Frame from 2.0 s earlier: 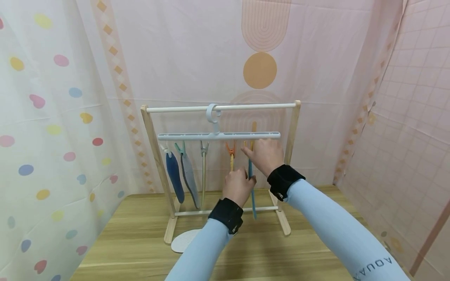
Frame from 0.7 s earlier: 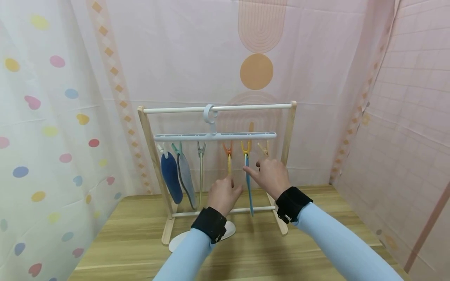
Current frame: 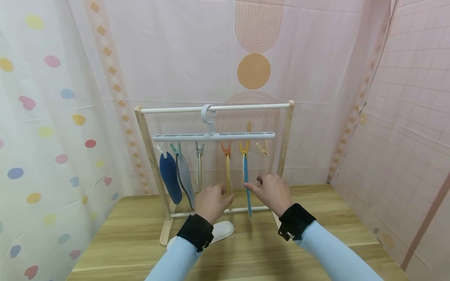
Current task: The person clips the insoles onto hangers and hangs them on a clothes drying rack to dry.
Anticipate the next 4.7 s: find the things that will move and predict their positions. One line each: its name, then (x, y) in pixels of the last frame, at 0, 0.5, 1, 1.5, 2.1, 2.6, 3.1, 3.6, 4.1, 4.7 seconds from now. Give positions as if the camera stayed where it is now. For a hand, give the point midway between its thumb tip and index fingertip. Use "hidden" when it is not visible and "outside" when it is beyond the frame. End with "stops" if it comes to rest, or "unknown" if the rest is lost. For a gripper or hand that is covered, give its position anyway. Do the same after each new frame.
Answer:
left hand: (219, 196) (210, 211) (200, 222) (192, 233) (180, 239) (171, 246) (167, 247) (168, 247) (168, 251) (168, 246)
right hand: (240, 183) (243, 200) (245, 218) (249, 230) (251, 237) (254, 240) (252, 243) stops

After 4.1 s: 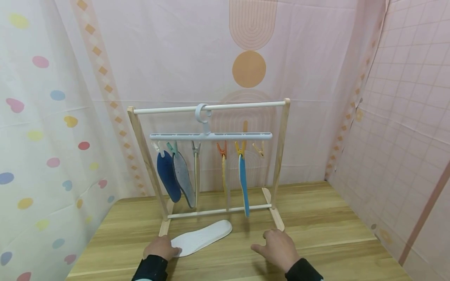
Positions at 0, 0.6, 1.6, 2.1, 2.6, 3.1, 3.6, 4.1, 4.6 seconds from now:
white insole: (201, 238) (202, 237) (202, 233) (204, 228) (204, 224) (198, 227) (207, 229) (216, 227) (226, 224)
left hand: (166, 249) (166, 244) (170, 236) (177, 228) (182, 217) (183, 211) (195, 207) (204, 206) (213, 203)
right hand: (247, 246) (248, 244) (248, 243) (248, 242) (248, 241) (250, 239) (251, 232) (253, 230) (256, 220)

